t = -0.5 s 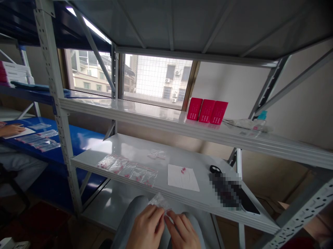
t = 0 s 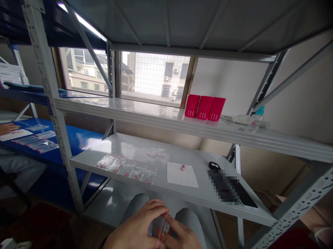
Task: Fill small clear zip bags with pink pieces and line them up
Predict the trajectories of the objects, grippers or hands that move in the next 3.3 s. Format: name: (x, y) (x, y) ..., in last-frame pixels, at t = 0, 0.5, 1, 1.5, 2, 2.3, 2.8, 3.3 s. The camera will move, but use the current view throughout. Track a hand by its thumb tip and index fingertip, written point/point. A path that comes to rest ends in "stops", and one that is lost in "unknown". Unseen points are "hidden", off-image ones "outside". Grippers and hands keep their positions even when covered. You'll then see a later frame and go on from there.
small clear zip bag: (163, 228) (161, 213) (176, 170) (175, 170) (172, 168) (171, 168) stops
small pink piece: (182, 168) (182, 168) (183, 168) (183, 167) (185, 158) hidden hidden hidden
left hand: outside/(169, 211) (161, 231)/(166, 202) (180, 171)/(178, 163) (179, 170)/(176, 161) (177, 167)/(174, 160) (175, 166)/(173, 160) stops

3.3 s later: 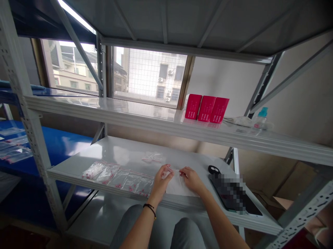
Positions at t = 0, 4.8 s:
small clear zip bag: (168, 174) (145, 185)
left hand: (173, 172)/(171, 166) (148, 160)/(146, 158)

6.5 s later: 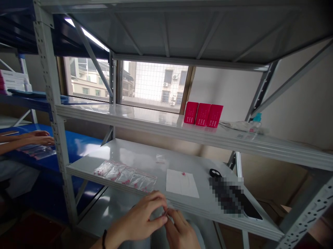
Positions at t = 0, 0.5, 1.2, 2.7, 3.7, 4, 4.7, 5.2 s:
small clear zip bag: (162, 213) (162, 228) (175, 177) (173, 176) (173, 176) (172, 175) (170, 173) (172, 171)
left hand: (165, 220)/(169, 212) outside/(175, 215) (181, 179)/(179, 169) (179, 178)/(177, 169) (177, 175)/(176, 168) (176, 174)/(176, 168) (175, 172)/(175, 167) (175, 171)/(176, 168)
right hand: (171, 221)/(162, 218) (168, 236)/(162, 233) (188, 173)/(185, 173) (187, 176)/(185, 178) (185, 173)/(181, 173) (184, 172)/(181, 175) (183, 172)/(181, 175) (177, 166)/(172, 168)

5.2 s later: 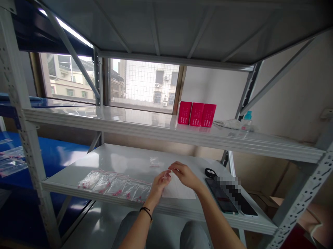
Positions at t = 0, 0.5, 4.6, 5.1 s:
small clear zip bag: (168, 176) (165, 234) (145, 193) (145, 193)
small clear zip bag: (155, 163) (155, 163) (157, 243) (170, 185)
left hand: (171, 176)/(172, 172) (162, 224)/(164, 229) outside/(167, 222) (176, 187)/(174, 176)
right hand: (173, 170)/(168, 172) (173, 236)/(171, 244) outside (184, 176)/(181, 179)

